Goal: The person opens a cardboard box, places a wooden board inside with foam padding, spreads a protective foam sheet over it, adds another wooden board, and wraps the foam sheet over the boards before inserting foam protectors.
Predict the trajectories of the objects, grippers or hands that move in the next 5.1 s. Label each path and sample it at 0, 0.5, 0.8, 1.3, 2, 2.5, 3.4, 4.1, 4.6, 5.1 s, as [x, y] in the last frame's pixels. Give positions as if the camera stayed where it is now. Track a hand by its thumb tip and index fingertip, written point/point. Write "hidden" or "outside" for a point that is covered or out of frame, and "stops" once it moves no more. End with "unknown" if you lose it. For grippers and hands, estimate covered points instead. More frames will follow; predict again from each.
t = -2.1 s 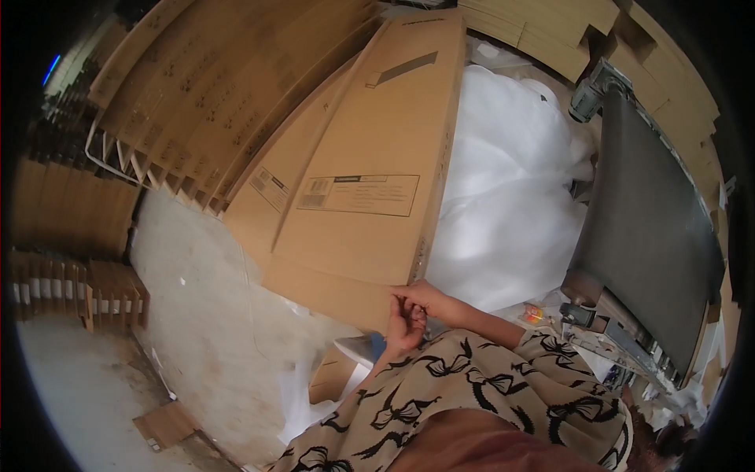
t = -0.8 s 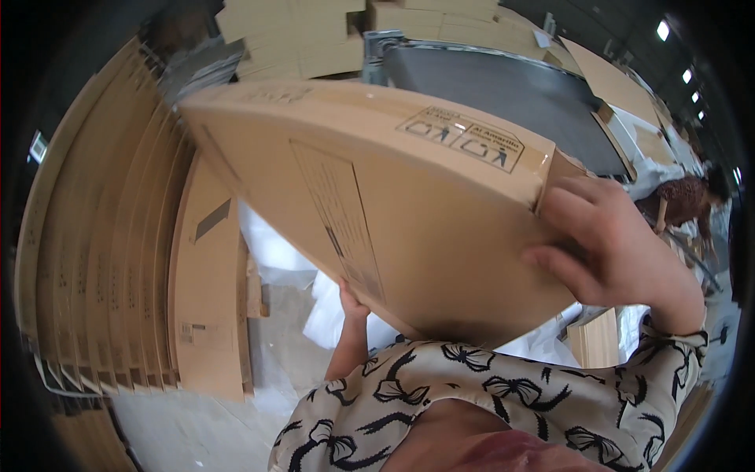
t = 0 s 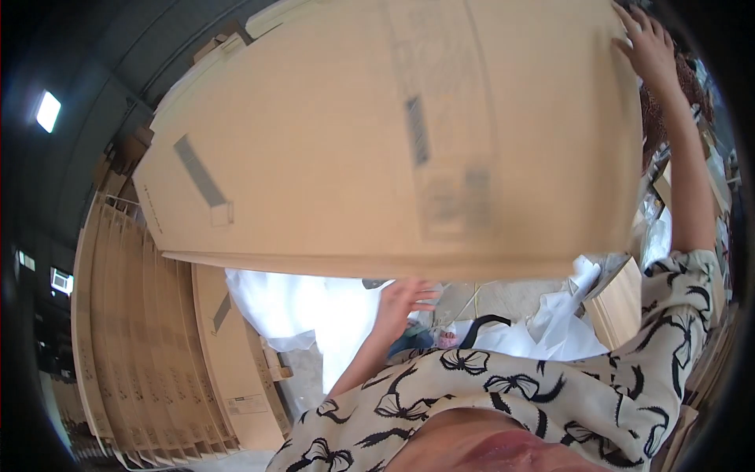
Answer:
long cardboard box with white foam lining: [366, 147] [423, 128] [432, 118] [459, 104] [477, 96] [468, 91] [450, 116] [485, 99] [479, 107] [504, 96]
left hand: [415, 282]/[425, 279] [409, 204]/[390, 189] [421, 204]/[403, 202] [429, 227]/[420, 218] [445, 181]/[426, 170] [436, 160]/[434, 148] [376, 81]/[358, 71] [501, 189]/[493, 155] [460, 179]/[445, 157] [542, 172]/[548, 165]
right hand: [624, 29]/[618, 1] [586, 181]/[587, 185] [592, 161]/[583, 171] [574, 129]/[570, 131] [582, 99]/[577, 102] [581, 109]/[576, 113] [588, 117]/[586, 116] [573, 110]/[572, 118] [547, 110]/[547, 120] [565, 348]/[565, 352]

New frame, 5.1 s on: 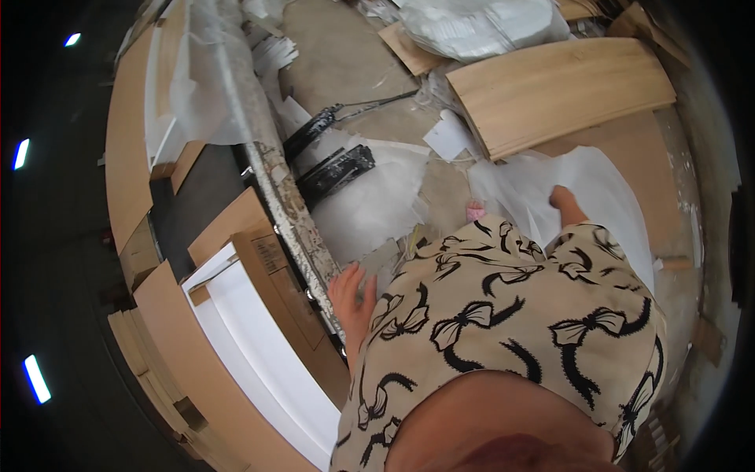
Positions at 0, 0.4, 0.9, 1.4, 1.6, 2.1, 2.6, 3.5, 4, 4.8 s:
large wooden board: [566, 88] [566, 88] [566, 88] [504, 70] [508, 93] [515, 106] [507, 35] [412, 224] outside [329, 446]
left hand: [371, 280]/[362, 271] [415, 207]/[412, 198] [419, 125]/[412, 126] [438, 95]/[431, 80] [452, 98]/[441, 81] [472, 90]/[452, 91] [388, 51]/[361, 66] [238, 317]/[210, 361] outside outside
right hand: [552, 197]/[555, 195] [535, 220]/[538, 229] [528, 252]/[528, 250] [489, 178]/[492, 181] [509, 172]/[513, 179] [512, 177]/[506, 194] [472, 172]/[466, 167] [562, 138]/[544, 134] [465, 122]/[403, 114] [343, 410]/[347, 406]

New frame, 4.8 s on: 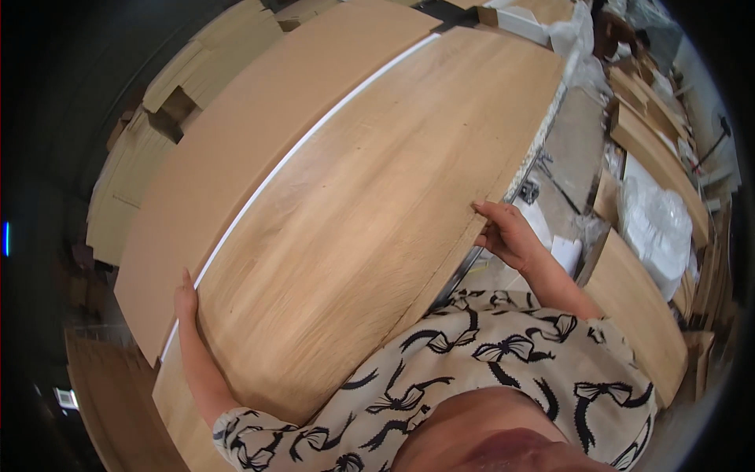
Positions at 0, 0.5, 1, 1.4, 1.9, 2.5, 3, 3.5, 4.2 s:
large wooden board: [360, 218] [334, 244] [355, 213] [355, 208] [356, 205] [328, 252] [327, 313] [293, 337] [292, 283]
left hand: [186, 270]/[187, 292] [178, 284]/[182, 306] [188, 255]/[189, 279] [196, 255]/[199, 278] [198, 251]/[197, 275] [222, 250]/[222, 261] [270, 301]/[264, 302] [271, 458]/[270, 458] [297, 405]/[298, 412]
right hand: [481, 203]/[466, 212] [426, 242]/[416, 259] [405, 203]/[397, 222] [400, 220]/[395, 233] [407, 200]/[399, 213] [465, 193]/[457, 197] [453, 224]/[456, 219] [324, 258]/[318, 256] [276, 402]/[254, 403]

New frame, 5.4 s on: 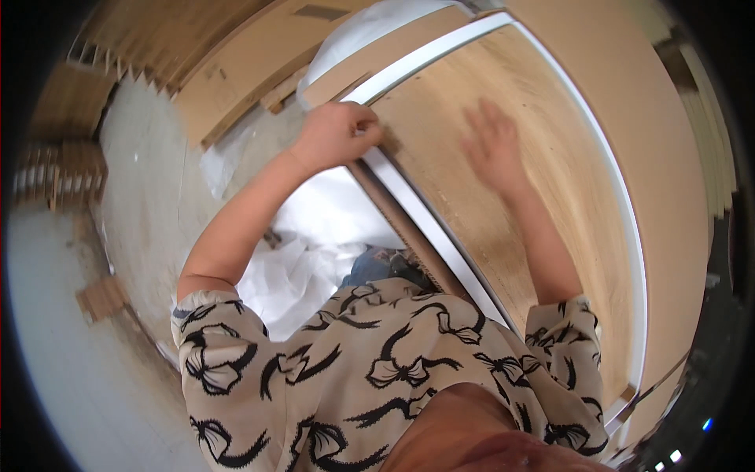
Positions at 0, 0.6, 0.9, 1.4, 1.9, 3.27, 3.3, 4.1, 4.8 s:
large wooden board: [519, 224] [500, 209] [482, 213] [592, 309] stops
left hand: [377, 131]/[371, 128] [489, 40]/[486, 31] [487, 38]/[476, 28] [481, 43]/[489, 22] [471, 111]/[488, 93] [541, 455]/[544, 455] [539, 458]/[542, 457] outside outside
right hand: [464, 142]/[471, 112] [548, 105]/[558, 108] [544, 103]/[552, 108] [517, 231]/[538, 215] [538, 303]/[559, 299] [433, 450]/[431, 449] [434, 450]/[432, 449] [427, 457]/[422, 454] [428, 457]/[427, 455]

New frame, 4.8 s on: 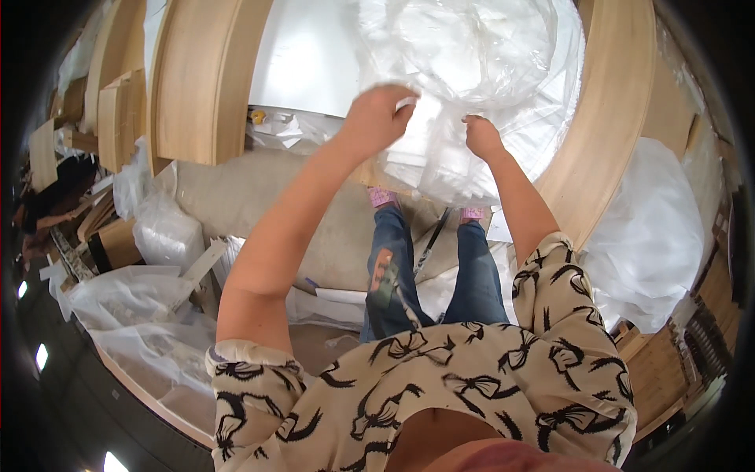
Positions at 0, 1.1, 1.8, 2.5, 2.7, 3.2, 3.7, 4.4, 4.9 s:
long white foam strip: hidden [495, 109] [518, 116] [529, 196] [524, 204] [241, 347] [208, 427] [179, 413] [217, 413]
small white foam block: hidden hidden hidden [399, 134] [330, 253] [248, 407] [211, 445] [177, 424] [183, 422]
left hand: [411, 105]/[416, 97] [437, 51]/[433, 45] [433, 20]/[422, 16] [393, 149]/[381, 138] [324, 274]/[333, 254] [261, 417]/[247, 400] [220, 451]/[212, 440] [180, 428]/[185, 424] [186, 427]/[190, 420]
right hand: [469, 126]/[464, 121] [491, 133]/[491, 118] [506, 133]/[513, 122] [582, 240]/[587, 231] [592, 238]/[578, 231] [316, 355]/[300, 338] [195, 415]/[195, 410] [173, 401]/[173, 396] [213, 402]/[209, 399]

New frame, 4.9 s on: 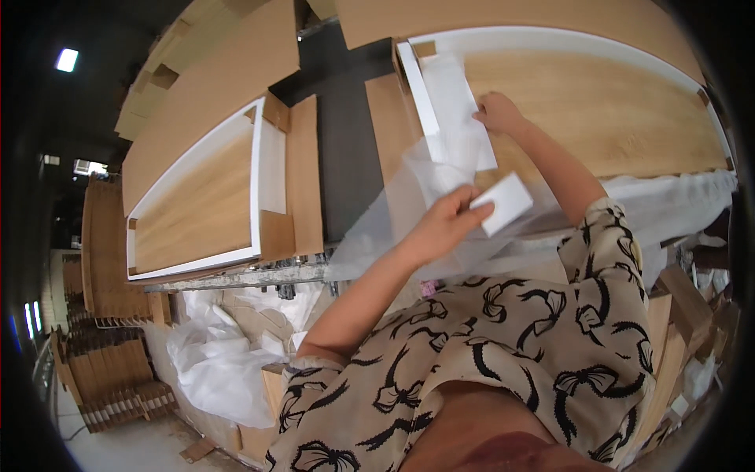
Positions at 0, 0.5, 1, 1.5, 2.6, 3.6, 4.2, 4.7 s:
small white foam block: [504, 203] [496, 144] [479, 184] [487, 181] hidden hidden hidden hidden
left hand: [492, 211]/[489, 207] [491, 165]/[484, 170] [488, 226]/[473, 230] [500, 223]/[480, 205] [360, 302]/[359, 303] [339, 394]/[344, 394] [336, 414]/[347, 414] [249, 380]/[256, 380]
right hand: [475, 115]/[485, 112] [506, 136]/[498, 133] [483, 182]/[486, 174] [489, 184]/[492, 183] [517, 129]/[523, 126] [310, 328]/[305, 322] [252, 334]/[250, 333] [228, 333]/[228, 331]

